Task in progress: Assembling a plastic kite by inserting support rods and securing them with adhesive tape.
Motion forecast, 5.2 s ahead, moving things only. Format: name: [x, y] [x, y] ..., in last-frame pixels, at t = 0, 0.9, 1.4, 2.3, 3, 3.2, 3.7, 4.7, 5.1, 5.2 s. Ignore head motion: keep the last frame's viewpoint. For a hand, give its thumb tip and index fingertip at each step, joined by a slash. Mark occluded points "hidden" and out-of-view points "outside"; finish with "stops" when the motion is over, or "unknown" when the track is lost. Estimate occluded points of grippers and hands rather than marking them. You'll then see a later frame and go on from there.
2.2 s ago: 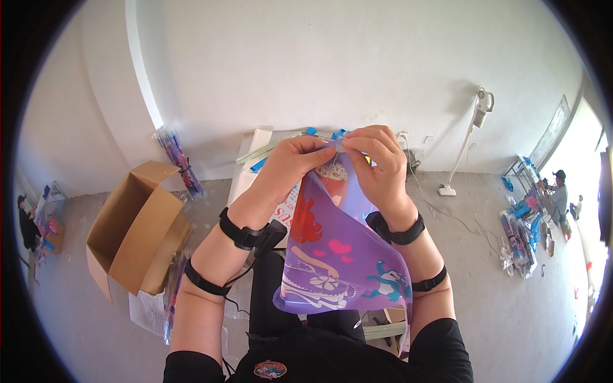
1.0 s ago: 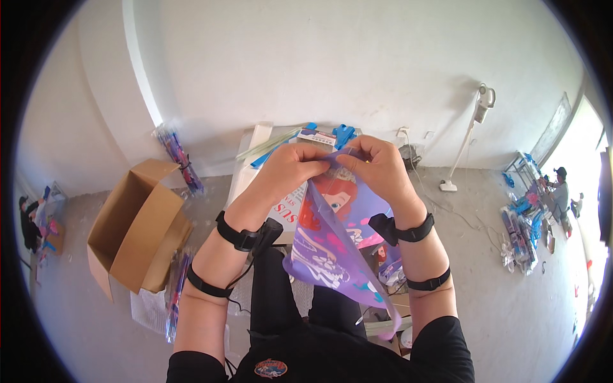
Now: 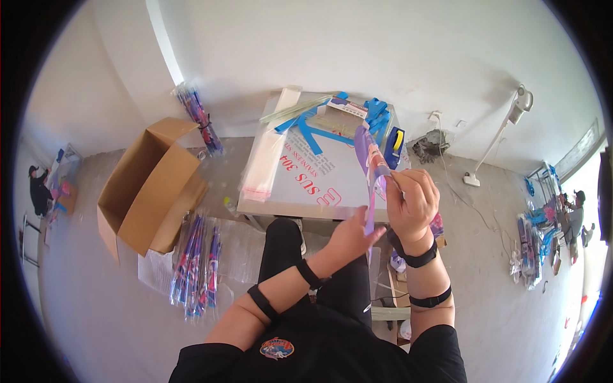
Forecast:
purple princess kite sheet: [371, 172] [338, 197] [313, 198] [307, 189] stops
left hand: [383, 234]/[367, 207] [285, 165]/[288, 156] [262, 162]/[263, 157] [312, 202]/[310, 188] [309, 196]/[306, 182] stops
right hand: [391, 178]/[396, 177] [390, 140]/[394, 136] [359, 212]/[360, 196] [375, 210]/[379, 197] [382, 205]/[388, 196] [374, 178]/[377, 170] [377, 157]/[377, 154] [366, 138]/[364, 135] [374, 142]/[373, 139] [372, 143]/[369, 140]

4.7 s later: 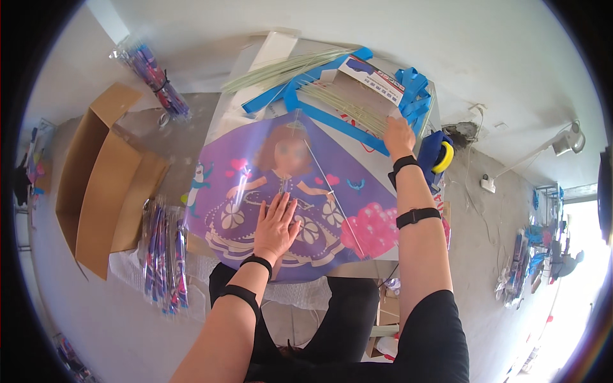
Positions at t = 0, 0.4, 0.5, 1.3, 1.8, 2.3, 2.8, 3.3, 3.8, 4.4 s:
thin white support rod: hidden hidden hidden hidden hidden hidden hidden [345, 98] [359, 110] [335, 203]
thin white support rod: hidden hidden hidden hidden hidden hidden hidden [347, 95] [362, 106] [363, 187]
right hand: [390, 128]/[387, 122] [399, 134]/[397, 128] [395, 136]/[392, 128] [413, 145]/[413, 143] [388, 126]/[387, 122] [387, 124]/[387, 124] [388, 127]/[388, 127] [394, 126]/[395, 126] [413, 150]/[414, 150] [388, 220]/[385, 217]

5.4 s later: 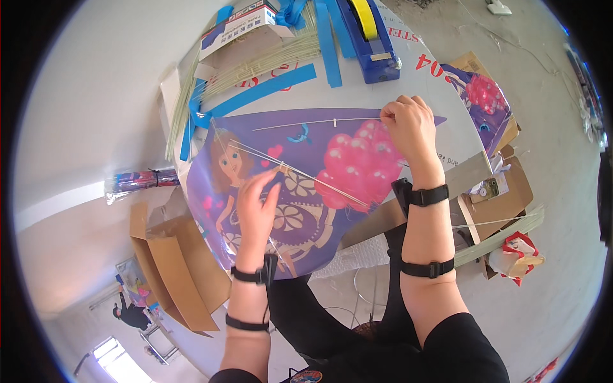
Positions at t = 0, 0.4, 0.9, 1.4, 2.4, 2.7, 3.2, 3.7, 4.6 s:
left hand: [279, 189]/[271, 176] [335, 128]/[330, 114] stops
right hand: [391, 119]/[389, 119] [388, 119]/[386, 119] [394, 118]/[390, 118] [396, 120]/[395, 119] [395, 121]/[398, 119] [398, 121]/[399, 117] [399, 122]/[401, 119] [402, 121]/[403, 117] [402, 117]/[402, 110]

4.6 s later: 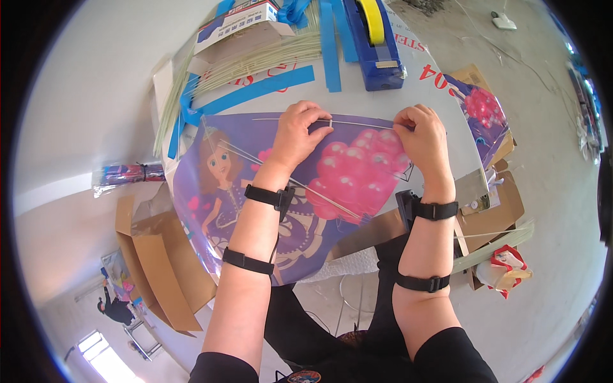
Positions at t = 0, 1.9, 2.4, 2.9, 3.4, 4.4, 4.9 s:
thin white support rod: [292, 182] [292, 182] [292, 182] [292, 182] [292, 182] [292, 182] [281, 177]
thin white support rod: [293, 180] [293, 180] [293, 180] [293, 180] [293, 180] [293, 180] [282, 174]
right hand: [400, 128]/[401, 120] [447, 109]/[448, 105] [446, 109]/[447, 106] [446, 110]/[448, 105] [445, 109]/[446, 105] [446, 110]/[448, 106] [452, 106]/[453, 104]

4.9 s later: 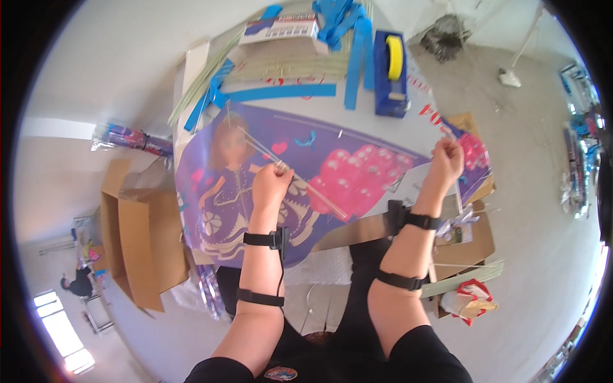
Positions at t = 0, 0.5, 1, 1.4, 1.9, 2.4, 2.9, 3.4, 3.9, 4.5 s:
thin white support rod: [289, 169] [291, 167] [312, 206] [379, 199] [385, 198] [389, 194] [388, 196] [388, 201] [272, 186] [258, 192]
strip of clear tape: hidden hidden hidden hidden hidden [400, 87] [394, 193] [394, 192] [398, 194] [389, 194]
left hand: [292, 171]/[282, 178] [296, 167]/[297, 174] [313, 183]/[314, 184] [379, 196]/[380, 195] [384, 194]/[386, 194] [388, 194]/[392, 193] [390, 189]/[393, 187] [388, 188]/[390, 187] [276, 177]/[278, 177] [386, 100]/[386, 109]
right hand: [441, 141]/[442, 140] [452, 174]/[455, 171] [456, 235]/[458, 233] [444, 193]/[444, 189] [416, 112]/[417, 110] [397, 85]/[400, 91] [389, 262]/[387, 266] [382, 269]/[380, 273] [391, 271]/[391, 275] [381, 280]/[383, 285]

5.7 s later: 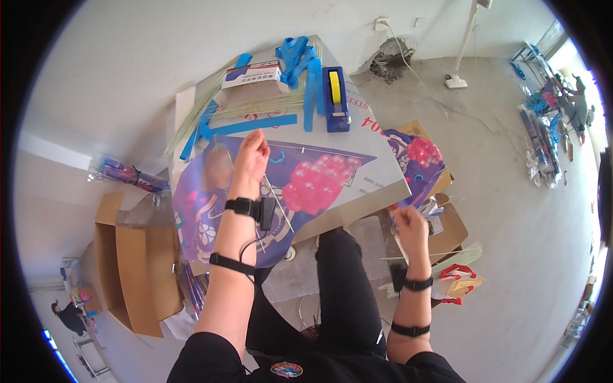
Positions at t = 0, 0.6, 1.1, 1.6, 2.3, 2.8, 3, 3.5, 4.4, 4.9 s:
strip of clear tape: [328, 170] [319, 150] [310, 153] [309, 146] [310, 148] [310, 148] [309, 149] [310, 150] [310, 151] [307, 157]
left hand: [264, 130]/[262, 129] [249, 147]/[243, 145] [239, 156]/[233, 153] [238, 140]/[237, 135] [239, 136]/[238, 135] [243, 137]/[240, 136] [241, 138]/[239, 138] [241, 137]/[239, 137] [245, 141]/[243, 140] [245, 141]/[243, 141]
right hand: [400, 216]/[401, 216] [390, 155]/[393, 150] [382, 153]/[383, 152] [378, 158]/[378, 157] [376, 159]/[377, 158] stops

